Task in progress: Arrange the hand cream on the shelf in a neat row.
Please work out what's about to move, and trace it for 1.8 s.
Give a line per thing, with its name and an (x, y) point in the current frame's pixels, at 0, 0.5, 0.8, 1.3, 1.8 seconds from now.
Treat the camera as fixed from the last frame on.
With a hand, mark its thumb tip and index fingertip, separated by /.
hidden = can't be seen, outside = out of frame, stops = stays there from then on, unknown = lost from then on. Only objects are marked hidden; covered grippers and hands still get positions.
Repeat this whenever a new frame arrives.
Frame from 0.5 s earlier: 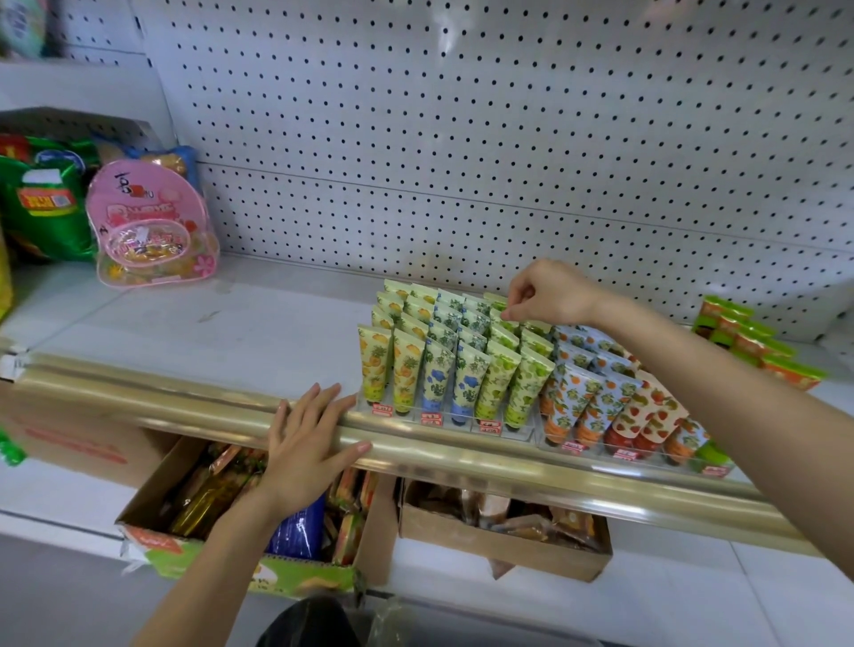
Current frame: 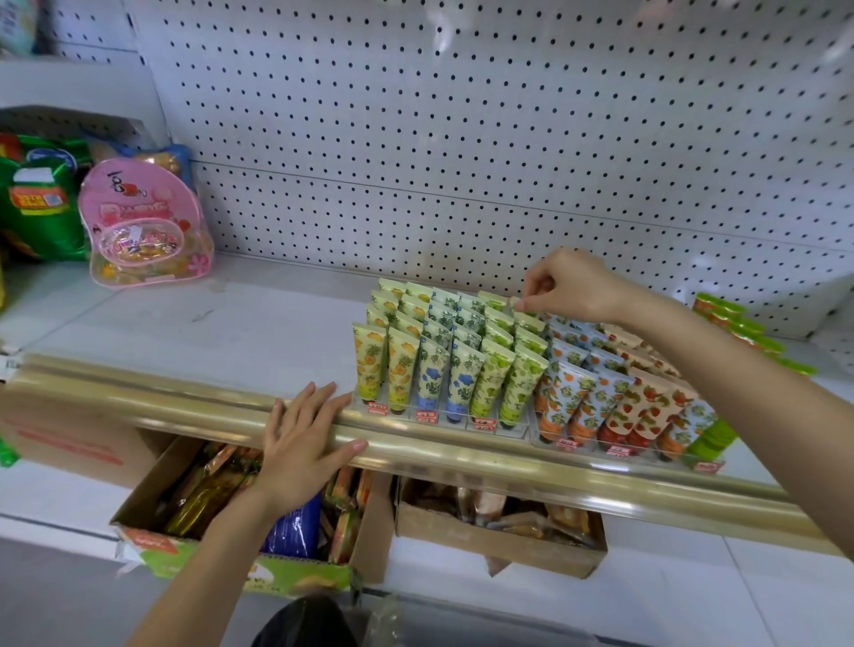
left hand: (370, 446)/(353, 390) (366, 446)/(352, 390) (364, 446)/(352, 391) (366, 444)/(348, 386) (363, 441)/(347, 416)
right hand: (506, 302)/(523, 307) (524, 334)/(537, 336) (525, 325)/(540, 330) (668, 335)/(680, 338) (747, 340)/(744, 333)

